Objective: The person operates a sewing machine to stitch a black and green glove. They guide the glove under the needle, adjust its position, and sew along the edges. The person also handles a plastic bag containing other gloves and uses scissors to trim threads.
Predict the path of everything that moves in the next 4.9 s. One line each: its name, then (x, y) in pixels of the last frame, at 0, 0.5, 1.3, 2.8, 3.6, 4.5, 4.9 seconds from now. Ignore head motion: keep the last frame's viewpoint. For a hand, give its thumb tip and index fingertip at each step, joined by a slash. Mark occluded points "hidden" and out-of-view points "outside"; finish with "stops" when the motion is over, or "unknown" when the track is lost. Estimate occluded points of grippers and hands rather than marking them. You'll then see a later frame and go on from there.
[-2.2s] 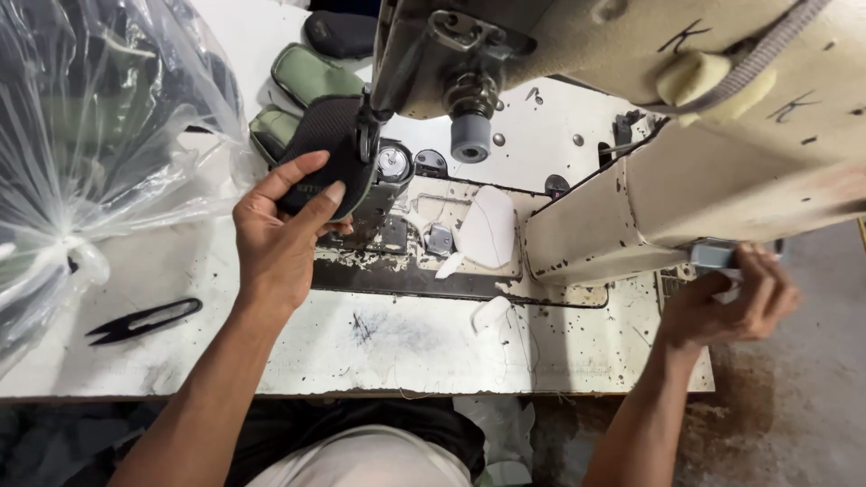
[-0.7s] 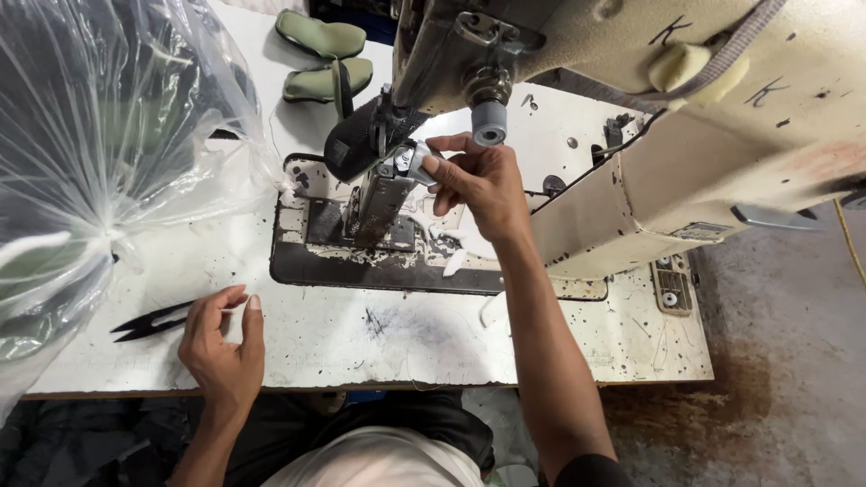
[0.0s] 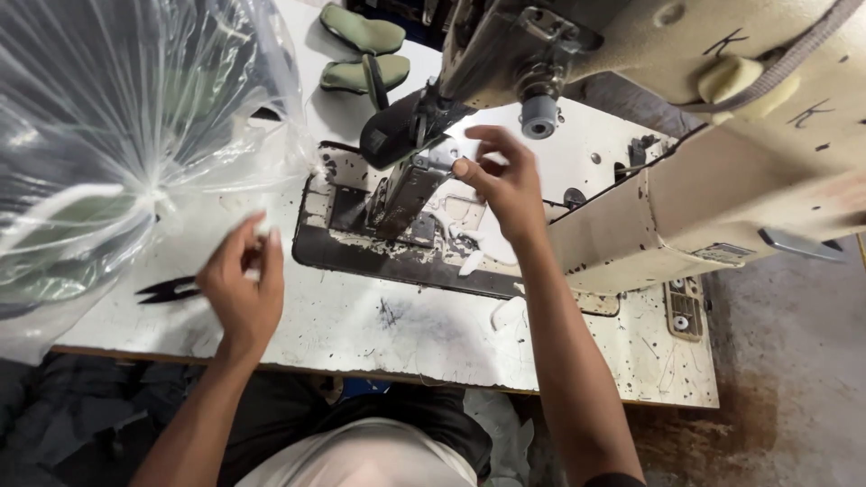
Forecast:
black and green glove pad: hidden hidden (364, 225) (403, 179) (385, 158) (387, 141) (381, 128)
grey metal sewing machine lever: (801, 245) (801, 245) (801, 245) (801, 245) (801, 245) (744, 249) (778, 214)
left hand: (276, 237)/(264, 217) (271, 248)/(166, 190) (301, 255)/(270, 217) (406, 126)/(404, 126) (385, 184)/(399, 168) (402, 168)/(401, 131) (392, 142)/(393, 113)
right hand: (454, 169)/(462, 144) (246, 144)/(240, 129) (396, 240)/(397, 226) (432, 149)/(440, 156) (431, 211)/(425, 188) (730, 248)/(730, 237) (749, 236)/(752, 213)

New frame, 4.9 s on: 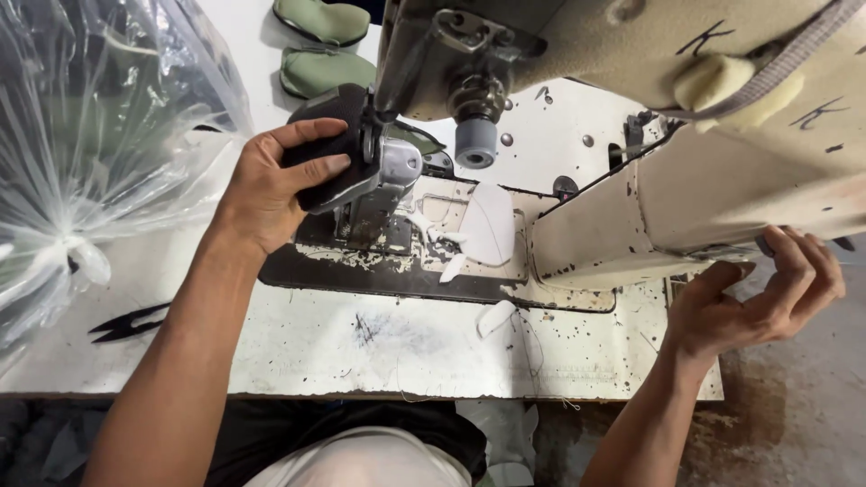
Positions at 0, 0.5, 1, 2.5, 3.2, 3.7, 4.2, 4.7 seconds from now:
black and green glove pad: (333, 146) (309, 157) (297, 165) (324, 164) stops
black and green glove pad: hidden hidden hidden hidden (338, 333) (350, 335) (355, 332) (358, 212)
grey metal sewing machine lever: (796, 243) (797, 256) (790, 259) (813, 261) stops
left hand: (342, 165)/(343, 130) (349, 182)/(339, 149) (275, 182)/(249, 150) (273, 245)/(263, 219) (242, 302)/(280, 264) (337, 337)/(300, 265) (357, 297)/(345, 279) (346, 148)/(346, 150)
right hand: (761, 263)/(765, 236) (766, 267)/(772, 245) (768, 275)/(763, 252) (199, 172)/(178, 156) (335, 326)/(333, 296) (375, 333)/(377, 300) (379, 298)/(379, 279) (386, 176)/(394, 179)

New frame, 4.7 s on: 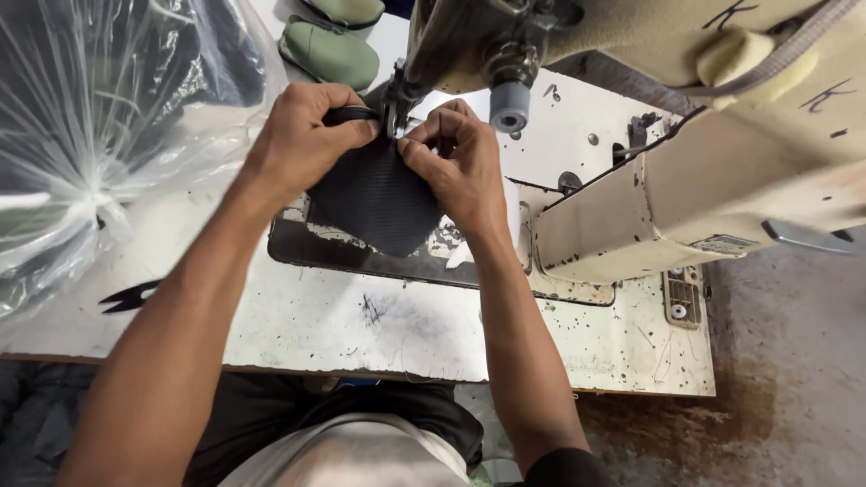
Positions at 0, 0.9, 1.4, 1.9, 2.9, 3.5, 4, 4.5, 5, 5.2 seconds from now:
black and green glove pad: (376, 187) (346, 144) (359, 133) (361, 131) (351, 163) (357, 108) (373, 78) (360, 117) stops
grey metal sewing machine lever: (808, 238) (808, 238) (773, 227) (771, 235) (776, 222) (763, 235) (772, 228) stops
left hand: (366, 127)/(366, 130) (355, 173)/(354, 148) (359, 150)/(363, 132) (360, 146)/(369, 131) (351, 189)/(342, 163) (373, 125)/(360, 109) (377, 100)/(351, 58) (210, 248)/(161, 214) (187, 244)/(144, 209) (192, 249)/(163, 217)
right hand: (404, 153)/(411, 156) (647, 204)/(671, 191) (742, 232)/(754, 222) (738, 244)/(752, 234) (751, 230)/(755, 218) (739, 236)/(734, 234) (524, 279)/(520, 270) (166, 146)/(158, 121) (176, 200)/(188, 167) (289, 235)/(300, 206)

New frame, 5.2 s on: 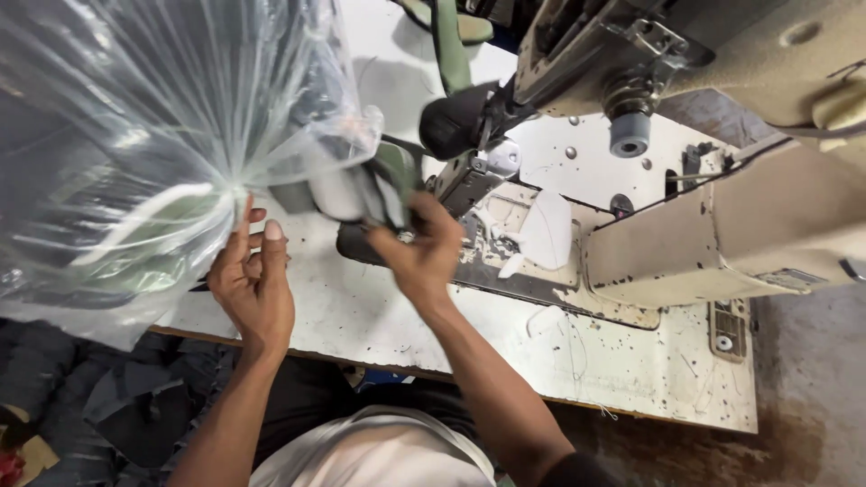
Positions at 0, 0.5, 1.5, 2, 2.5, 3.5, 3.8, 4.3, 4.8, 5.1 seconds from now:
black and green glove pad: hidden hidden (473, 269) (462, 219) (451, 167) (457, 168) (447, 170) (441, 172) (432, 138) (427, 125)
black and green glove pad: (390, 176) (490, 262) (509, 309) stops
stack of black and green glove pads: (360, 192) (470, 246) (528, 244) stops
grey metal sewing machine lever: (854, 266) (854, 266) (854, 266) (854, 266) (854, 266) (854, 266) (854, 266) (854, 266) (834, 277) (834, 269)
left hand: (279, 230)/(257, 197) (445, 268)/(432, 235) (469, 266)/(456, 243) (469, 193)/(451, 182) (460, 114)/(458, 111) (455, 191)/(478, 171) (452, 232)/(470, 214) (450, 183)/(461, 163) (430, 162)/(439, 129) (428, 147)/(436, 118)
right hand: (368, 228)/(381, 201) (516, 276)/(512, 273) (487, 283)/(495, 253) (489, 206)/(493, 200) (491, 146)/(495, 153) (474, 206)/(465, 194) (507, 210)/(479, 210) (487, 210)/(463, 216) (812, 289)/(827, 274) (817, 285)/(829, 269)

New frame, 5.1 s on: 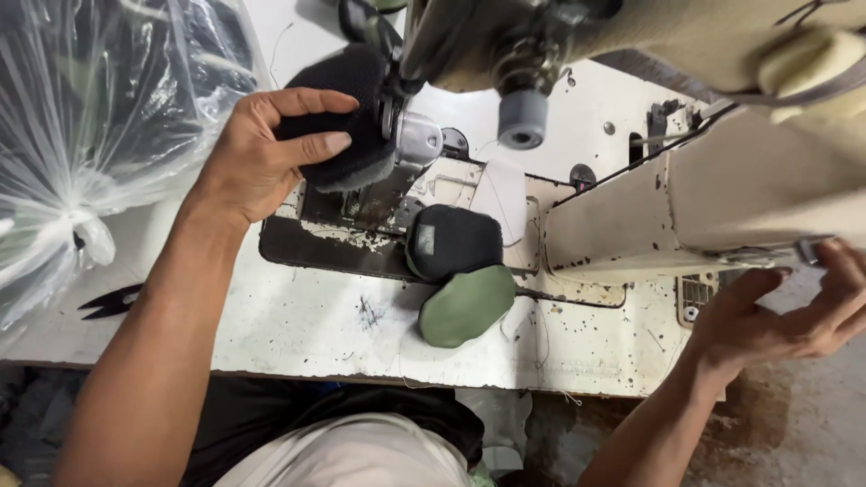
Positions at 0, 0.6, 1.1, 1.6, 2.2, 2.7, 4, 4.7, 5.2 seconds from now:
black and green glove pad: (338, 119) (329, 115) (329, 165) (369, 151) (363, 144) (349, 199) (362, 110) (355, 129) (355, 129)
black and green glove pad: (467, 306) (467, 306) (467, 306) (467, 306) (467, 306) (467, 306) (467, 306) (465, 321) (428, 289)
grey metal sewing machine lever: (825, 250) (848, 249) (849, 242) outside (793, 260) (802, 269) outside stops
left hand: (342, 146)/(349, 108) (380, 152)/(371, 116) (304, 183)/(293, 160) (372, 168)/(366, 153) (375, 158)/(366, 136) (357, 221)/(347, 194) (384, 122)/(368, 94) (371, 278)/(373, 271) (374, 270)/(397, 255)
right hand: (805, 268)/(821, 246) (821, 270)/(844, 246) (835, 263)/(841, 237) (839, 253)/(844, 234) (762, 271)/(759, 254) (757, 282)/(763, 260) (799, 282)/(822, 264) (474, 363)/(485, 290) (427, 339)/(427, 348)

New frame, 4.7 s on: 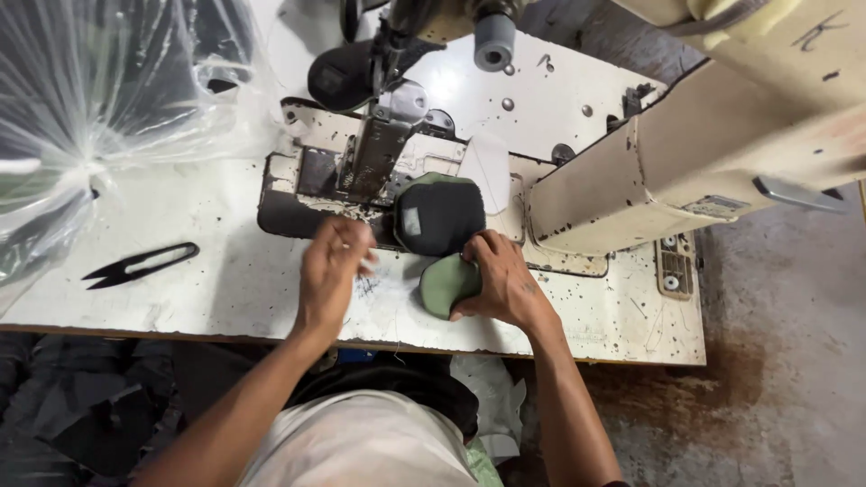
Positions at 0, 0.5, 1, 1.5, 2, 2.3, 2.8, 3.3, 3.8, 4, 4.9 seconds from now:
black and green glove pad: (452, 284) (414, 229) (375, 219) (387, 221) (380, 138) (377, 119) (345, 109) (348, 94) (332, 79) (317, 83) (346, 117)
grey metal sewing machine lever: (798, 193) (798, 193) (798, 193) (798, 193) (798, 193) (798, 193) (798, 193) (776, 188) (769, 195) (776, 186) (790, 174)
left hand: (362, 232)/(364, 231) (364, 210)/(385, 205) (375, 237)/(362, 211) (383, 195)/(370, 175) (376, 71)/(378, 71) (373, 89)/(338, 32) (344, 130)/(350, 99) (346, 106)/(353, 74) (347, 105)/(344, 74) (349, 118)/(337, 81) (356, 144)/(341, 117)
right hand: (461, 323)/(469, 254) (415, 275)/(414, 276) (393, 240)/(399, 214) (400, 196)/(402, 188) (409, 96)/(414, 100) (411, 86)/(423, 94) (722, 164)/(745, 150) (745, 194)/(762, 179) (739, 197)/(757, 187) (749, 191)/(757, 179) (762, 188)/(766, 168)

